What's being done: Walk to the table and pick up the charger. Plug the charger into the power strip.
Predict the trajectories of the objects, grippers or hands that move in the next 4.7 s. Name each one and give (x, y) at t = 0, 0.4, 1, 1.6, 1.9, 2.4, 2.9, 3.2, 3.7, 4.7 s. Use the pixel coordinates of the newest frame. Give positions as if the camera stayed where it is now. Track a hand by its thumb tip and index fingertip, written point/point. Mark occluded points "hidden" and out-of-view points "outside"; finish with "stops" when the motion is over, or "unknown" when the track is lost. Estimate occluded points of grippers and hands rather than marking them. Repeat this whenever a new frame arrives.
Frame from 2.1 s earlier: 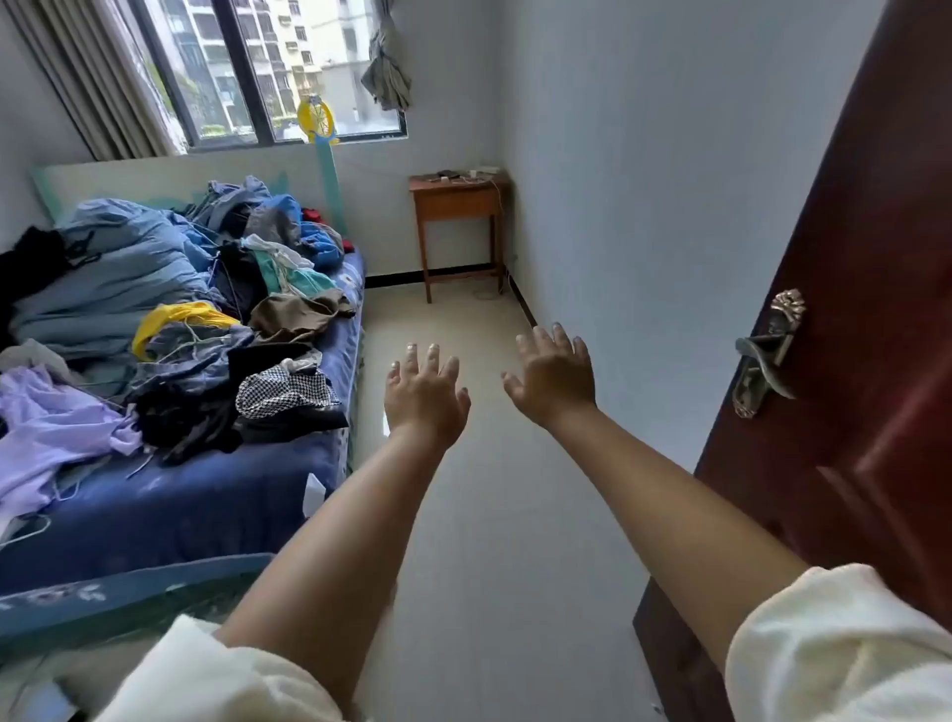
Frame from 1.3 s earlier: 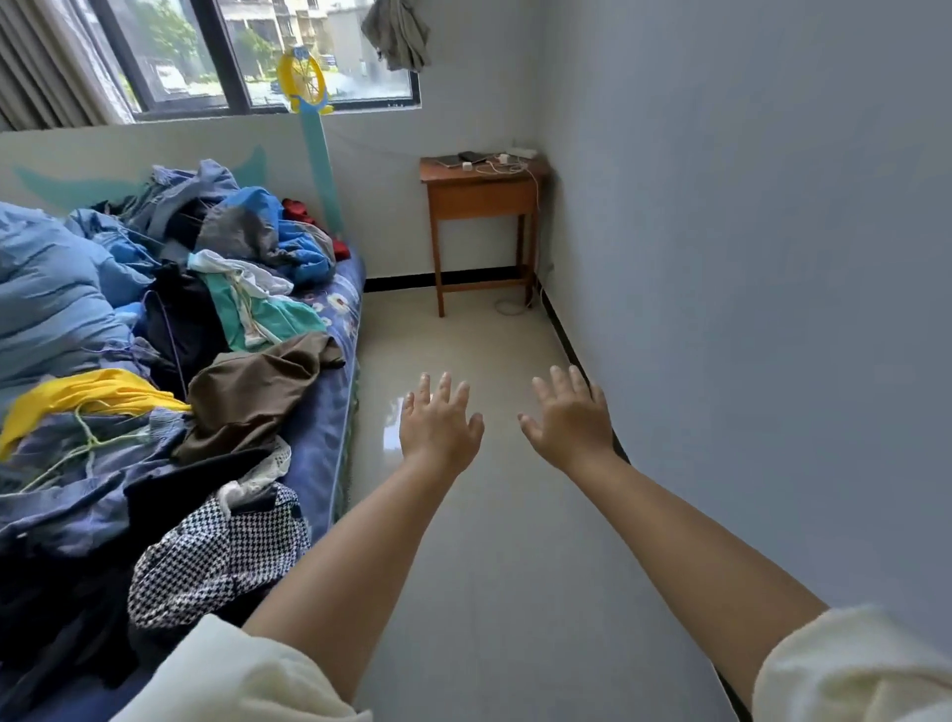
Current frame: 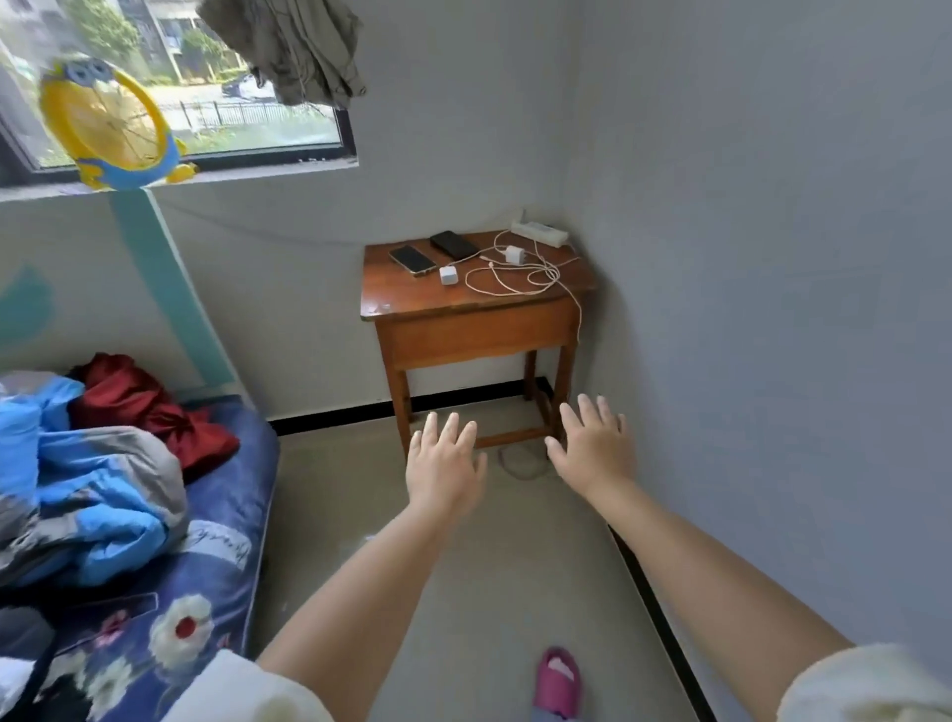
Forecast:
white charger adapter: (515, 255) (515, 255) (515, 255) (509, 251) (506, 255) (504, 253) (496, 245) (503, 259) (500, 247) (534, 216)
left hand: (481, 447)/(469, 415) (475, 308)/(464, 294) (454, 263)/(447, 257) (452, 265)/(445, 260) (455, 265)/(450, 261) (455, 257)/(456, 258) (469, 262)/(474, 266) (470, 268)/(473, 270) (475, 260)/(463, 256) (503, 248)/(496, 241)
right hand: (549, 434)/(564, 400) (534, 299)/(543, 282) (504, 253)/(509, 243) (501, 249)/(504, 244) (500, 254)/(502, 247) (497, 253)/(499, 245) (495, 237)/(486, 237) (509, 257)/(483, 260) (504, 249)/(493, 242) (531, 219)/(538, 216)

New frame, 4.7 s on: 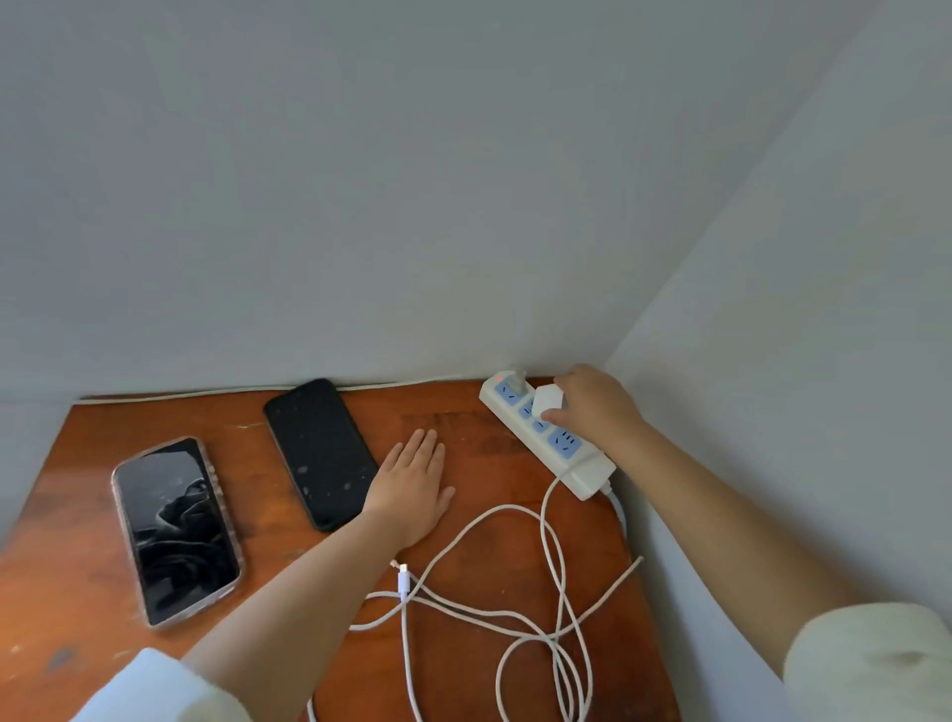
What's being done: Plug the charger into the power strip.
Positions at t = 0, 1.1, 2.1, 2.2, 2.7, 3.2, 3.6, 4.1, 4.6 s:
white charger adapter: (547, 400) (534, 401) (542, 387) (541, 388) stops
right hand: (539, 410)/(558, 394) (546, 393)/(549, 387) (553, 453)/(544, 409) (551, 454)/(541, 405) (535, 447)/(530, 408) (525, 410)/(530, 384) (529, 426)/(526, 377) (535, 426)/(530, 377) (529, 432)/(530, 382)

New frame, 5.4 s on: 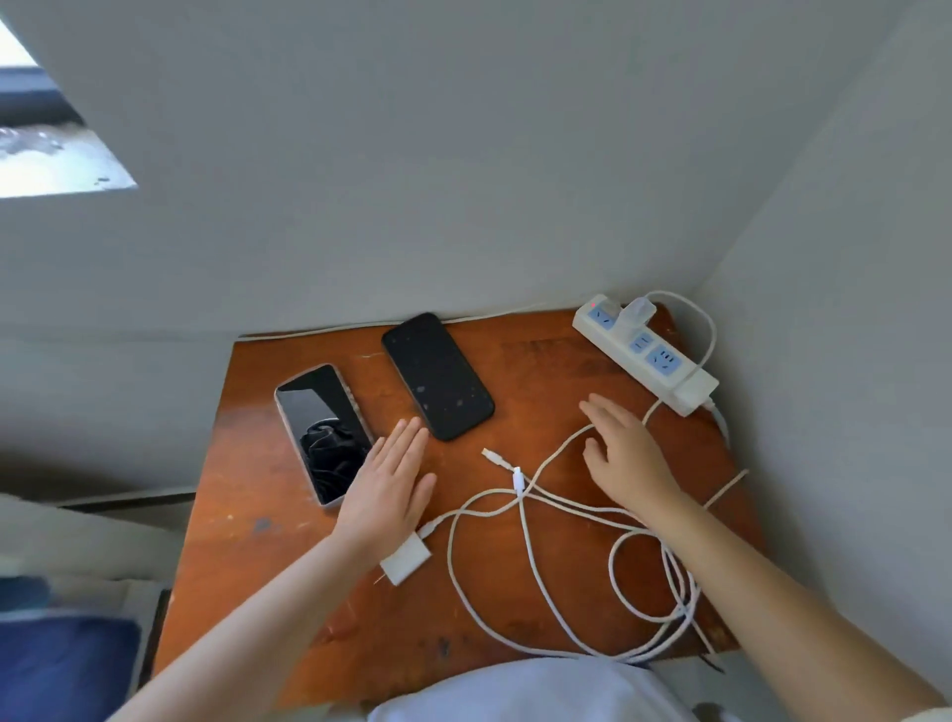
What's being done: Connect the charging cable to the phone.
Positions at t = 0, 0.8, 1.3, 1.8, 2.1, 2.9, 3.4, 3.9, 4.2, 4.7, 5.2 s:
phone in clear case: (324, 432) (324, 432) (324, 432) (329, 437) (327, 439) (317, 461) (321, 465) (323, 467) stops
white charging cable: (547, 592) (526, 527) (480, 536) (375, 517) (372, 508) (342, 513) (323, 518) (314, 514) (304, 521) (280, 520) (253, 533)
left hand: (435, 465)/(423, 416) (378, 568)/(368, 503) (364, 572)/(377, 517) (323, 490)/(383, 428) (323, 500)/(383, 434) (350, 514)/(376, 422) (358, 516)/(381, 423) (366, 516)/(380, 421) (367, 520)/(387, 427) (368, 519)/(389, 426) (364, 525)/(393, 434)
right hand: (587, 435)/(579, 396) (524, 526)/(529, 515) (489, 529)/(485, 509) (388, 490)/(395, 477) (390, 480)/(397, 472) (393, 544)/(388, 535) (390, 485)/(392, 474) (407, 527)/(405, 512) (412, 520)/(408, 514) (414, 516)/(410, 505) (405, 534)/(400, 524)

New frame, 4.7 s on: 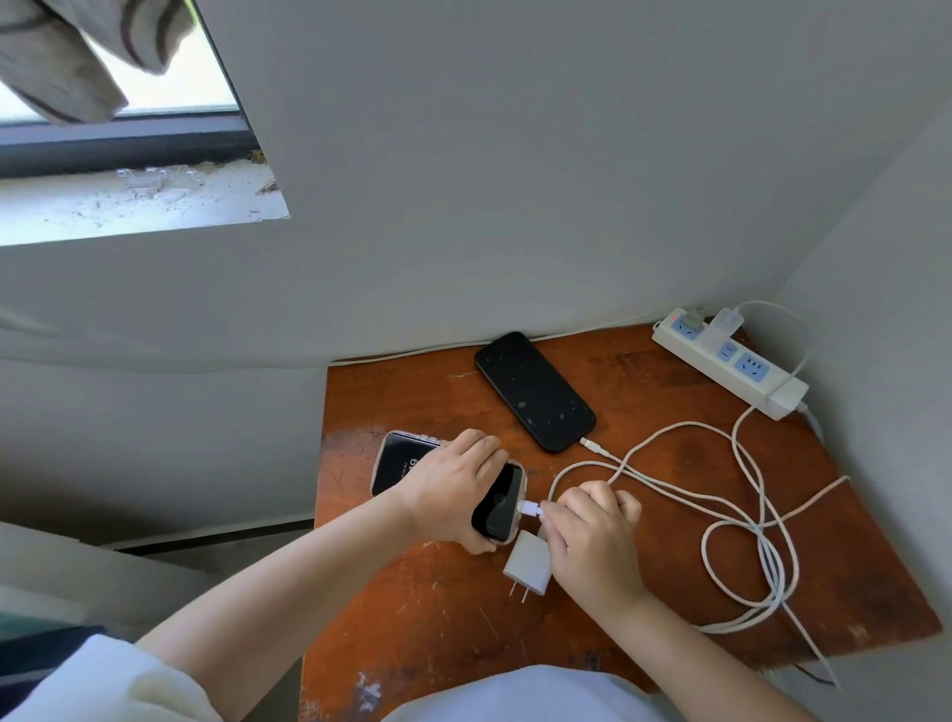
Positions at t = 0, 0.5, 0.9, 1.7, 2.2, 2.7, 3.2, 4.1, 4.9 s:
square white charger adapter: (528, 563) (528, 563) (528, 563) (539, 470) stops
phone in clear case: (448, 487) (448, 489) (434, 477) (430, 446) (427, 426) stops
white charging cable: (543, 512) (538, 524) (508, 540) stops
left hand: (504, 532)/(510, 439) (498, 538)/(513, 447) (459, 532)/(498, 457) unknown
right hand: (548, 526)/(549, 515) (538, 545)/(539, 534) (568, 535)/(562, 521) (600, 488)/(591, 487) (539, 553)/(545, 505) (523, 538)/(536, 513) (525, 554)/(535, 512) (524, 502)/(534, 521) (525, 554)/(535, 515)

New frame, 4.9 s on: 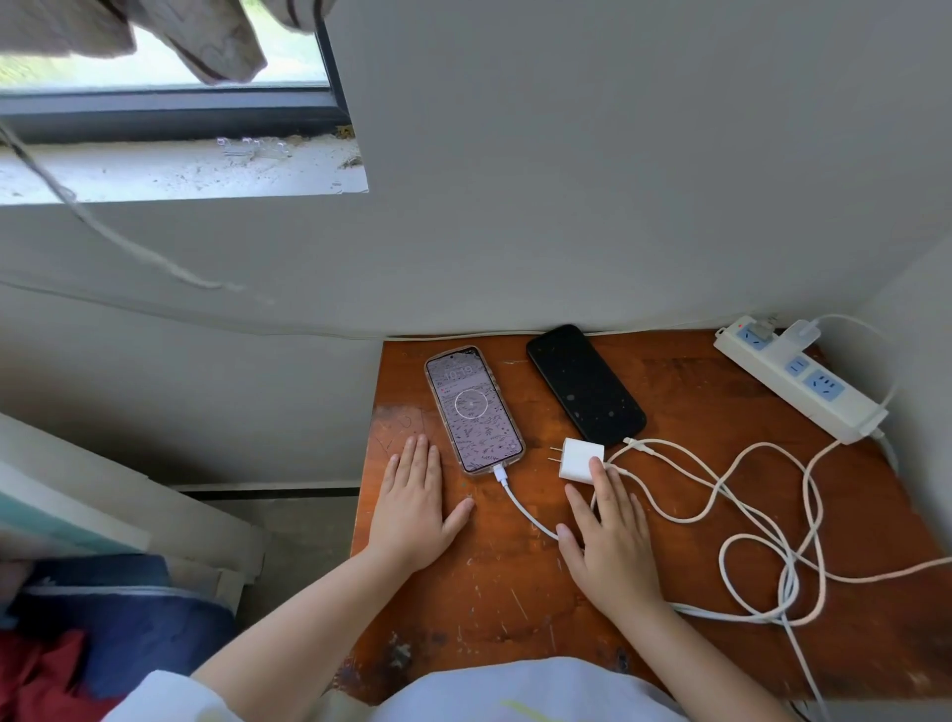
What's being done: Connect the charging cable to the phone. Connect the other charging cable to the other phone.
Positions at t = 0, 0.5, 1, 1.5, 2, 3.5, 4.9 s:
square white charger adapter: (582, 460) (584, 463) (876, 456) outside (897, 408) (861, 374) (839, 358)
left hand: (470, 488)/(431, 432) (473, 497)/(430, 432) (618, 475)/(589, 451) (766, 434)/(761, 382) (879, 343)/(864, 323) (792, 426)/(814, 383) (800, 422)/(802, 377)
right hand: (560, 545)/(574, 509) (580, 475)/(589, 429) (859, 488)/(897, 449) outside (914, 462)/(917, 411) (886, 384)/(849, 349) (863, 428)/(858, 385)

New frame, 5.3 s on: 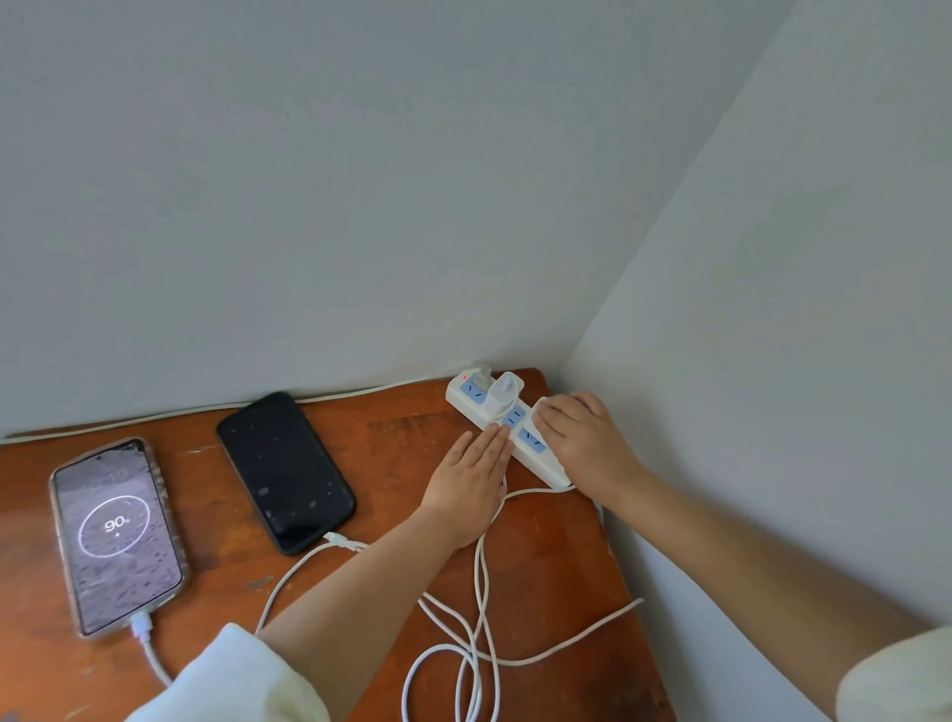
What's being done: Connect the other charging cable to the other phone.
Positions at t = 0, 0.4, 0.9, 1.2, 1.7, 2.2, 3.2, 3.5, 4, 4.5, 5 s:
thin white charging cable: (436, 603) (436, 603) (436, 603) (436, 603) (436, 603) (436, 603) (409, 605) (428, 582) (407, 561) (377, 553) (376, 532)
left hand: (511, 476)/(513, 426) (509, 476)/(513, 428) (508, 476)/(511, 428) (508, 477)/(511, 429) (493, 501)/(500, 451) (364, 599)/(376, 533) (314, 641)/(321, 567) (310, 635)/(323, 570) (280, 626)/(298, 575) (274, 618)/(311, 580) (279, 504)/(353, 457)
right hand: (557, 495)/(547, 439) (560, 500)/(550, 437) (557, 495)/(547, 436) (564, 505)/(551, 444) (544, 443)/(534, 402) (534, 502)/(525, 482) outside (446, 647)/(442, 618) (359, 636)/(357, 676) (389, 534)/(391, 505) (385, 531)/(373, 507)

